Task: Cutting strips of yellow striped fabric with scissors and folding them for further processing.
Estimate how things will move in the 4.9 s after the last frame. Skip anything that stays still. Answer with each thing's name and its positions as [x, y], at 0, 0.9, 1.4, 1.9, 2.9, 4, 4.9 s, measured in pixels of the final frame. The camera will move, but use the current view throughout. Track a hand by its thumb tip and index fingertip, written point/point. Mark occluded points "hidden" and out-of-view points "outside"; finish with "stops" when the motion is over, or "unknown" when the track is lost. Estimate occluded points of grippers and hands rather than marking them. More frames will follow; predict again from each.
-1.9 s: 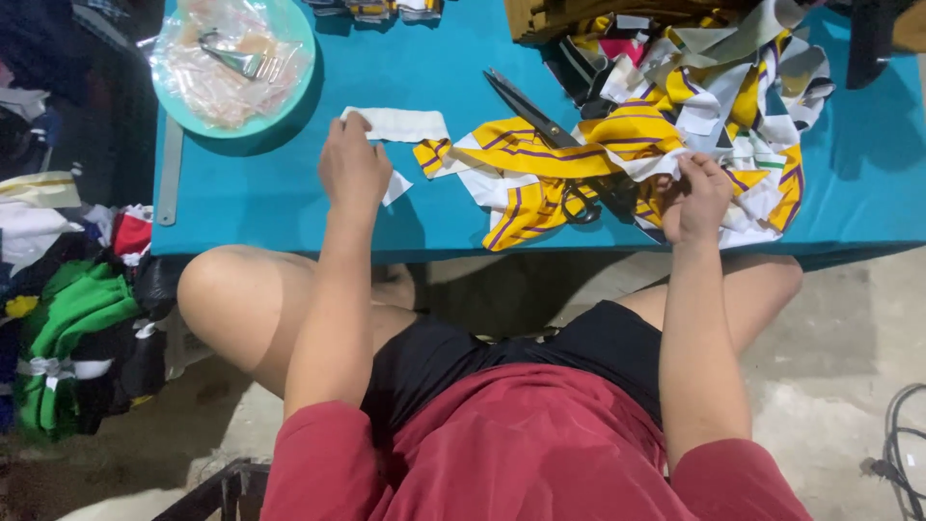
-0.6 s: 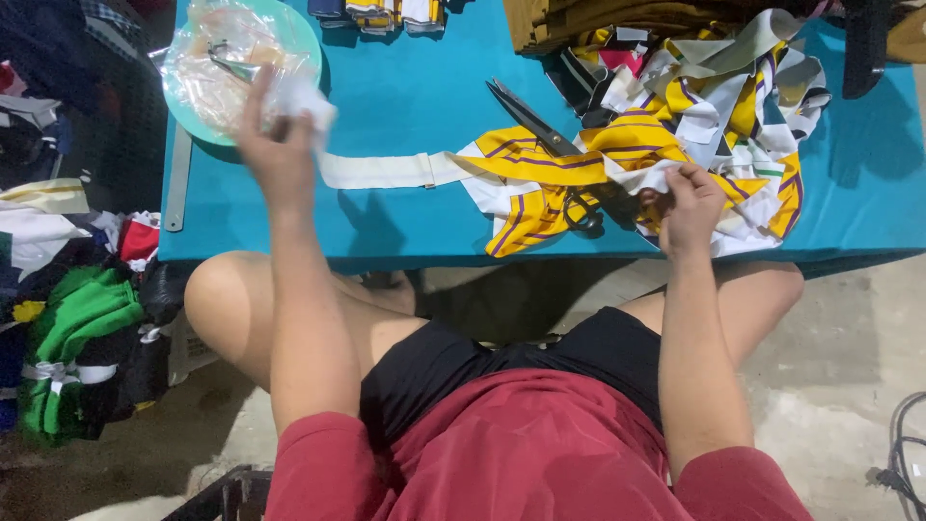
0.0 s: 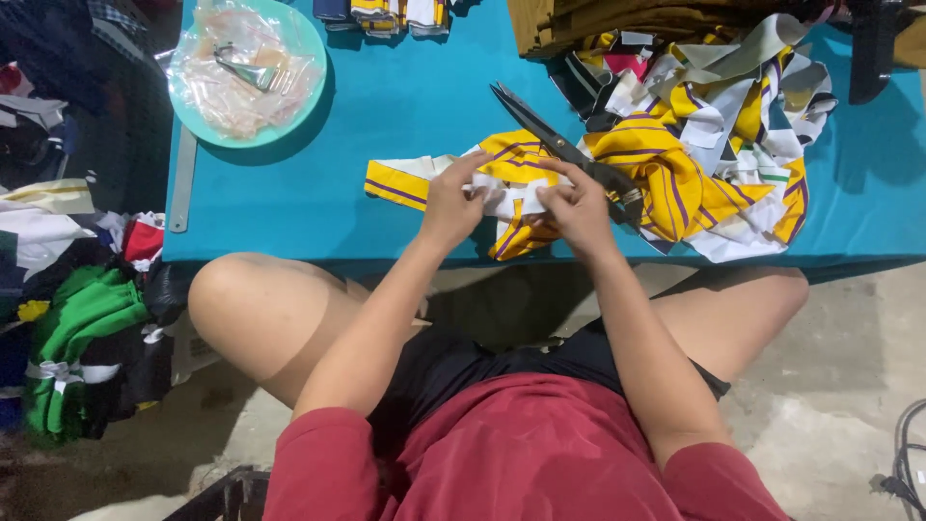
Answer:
yellow striped fabric strip with white ends: [412, 182] [423, 179] [415, 178] [479, 192] [418, 182] [425, 183] [426, 182]
left hand: [483, 189]/[494, 152] [505, 194]/[505, 194] [488, 191]/[496, 168] [448, 138]/[451, 136] [509, 176]/[506, 169] [542, 213]/[526, 182] [528, 207]/[530, 198]
right hand: [544, 192]/[543, 162] [520, 207]/[518, 183] [520, 210]/[529, 181] [539, 193]/[527, 184] [514, 183]/[506, 186] [532, 170]/[523, 184] [533, 204]/[532, 202]

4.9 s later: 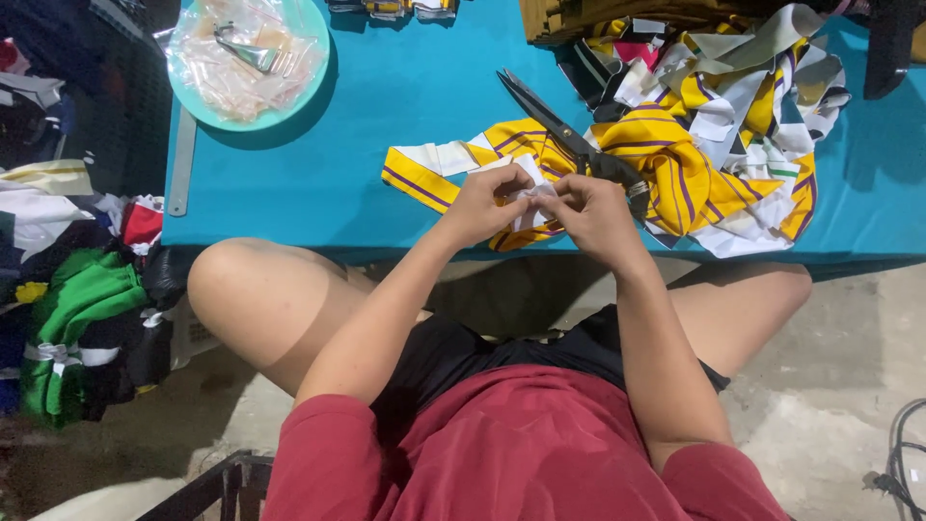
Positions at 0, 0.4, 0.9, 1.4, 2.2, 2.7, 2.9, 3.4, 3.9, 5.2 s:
yellow striped fabric strip with white ends: [431, 174] [542, 201] [562, 181] [612, 196] [528, 194] [527, 163] [524, 168] [536, 190] [579, 238] [524, 249]
left hand: [534, 201]/[536, 192] [528, 207]/[532, 204] [496, 173]/[500, 178] [451, 222]/[444, 231] [378, 166]/[374, 164] [387, 130]/[372, 123] [384, 141]/[376, 120] [481, 179]/[495, 159] [585, 249]/[589, 243] [561, 159]/[567, 150]
right hand: [540, 197]/[538, 195] [616, 170]/[618, 175] [688, 182]/[683, 170] [853, 142]/[842, 151] [740, 222]/[738, 223] [721, 196]/[722, 193] [712, 199]/[717, 194] [682, 226]/[668, 210] [709, 245]/[693, 232] [560, 312]/[544, 334]

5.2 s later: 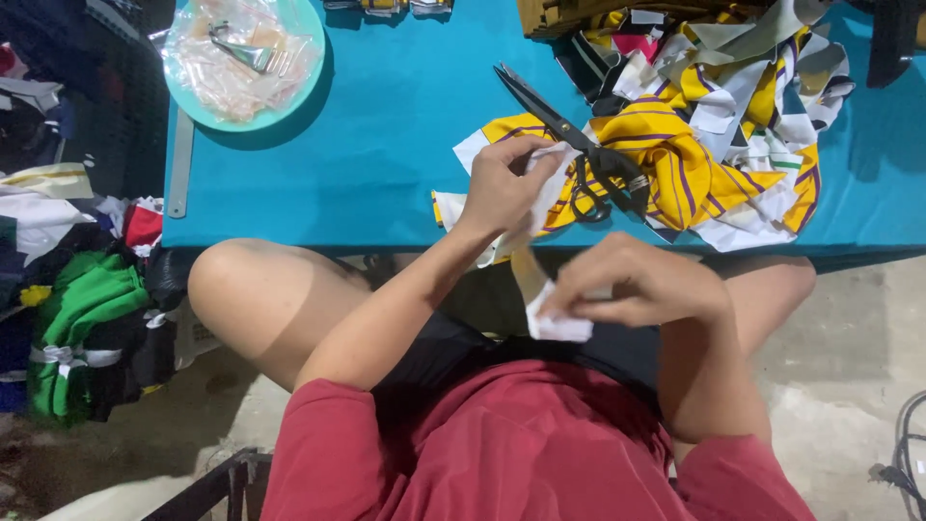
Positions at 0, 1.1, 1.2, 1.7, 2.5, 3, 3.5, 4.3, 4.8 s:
yellow striped fabric strip with white ends: [521, 246] [535, 236] [535, 238] [535, 240] [535, 242] [536, 237] [580, 209] [668, 222] [658, 189]
left hand: [558, 154]/[565, 145] [566, 173]/[582, 179] [569, 183]/[585, 184] [567, 178]/[579, 194] [571, 179]/[582, 203] [576, 176]/[591, 179] [580, 194]/[589, 185] [540, 226]/[549, 228] [503, 190]/[490, 185]
right hand: [557, 309]/[541, 330] [572, 172]/[591, 159] [575, 177]/[588, 167] [574, 189]/[594, 195] [569, 198]/[571, 168] [579, 166]/[582, 146] [648, 149]/[642, 139] [910, 162]/[890, 151] [917, 158]/[923, 135]

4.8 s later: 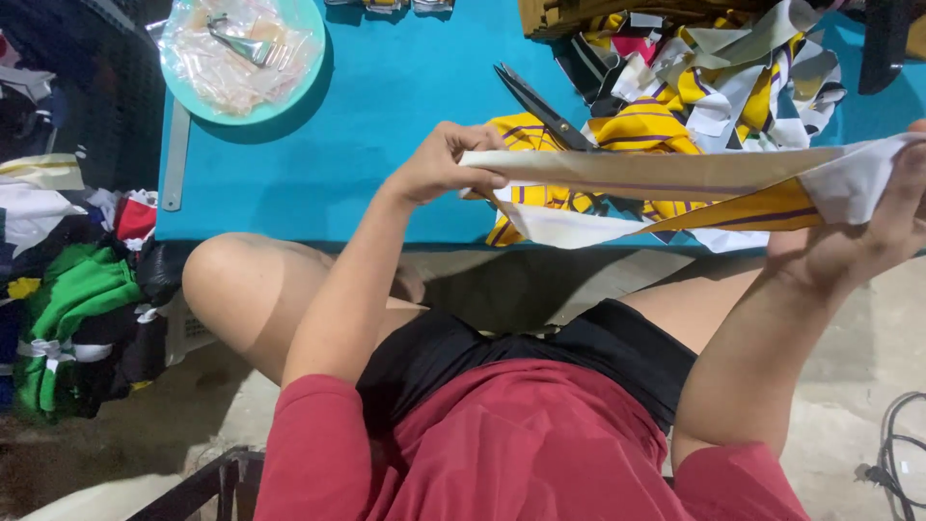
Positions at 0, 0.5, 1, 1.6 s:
yellow striped fabric strip with white ends: [658, 185] [651, 150] [651, 162] [595, 133]
left hand: [504, 185]/[491, 180] [460, 106]/[430, 131] [444, 156]/[451, 152] [386, 111]/[405, 103]
right hand: [910, 157]/[916, 136] [909, 153]/outside outside/[893, 132] [806, 139]/[793, 140]

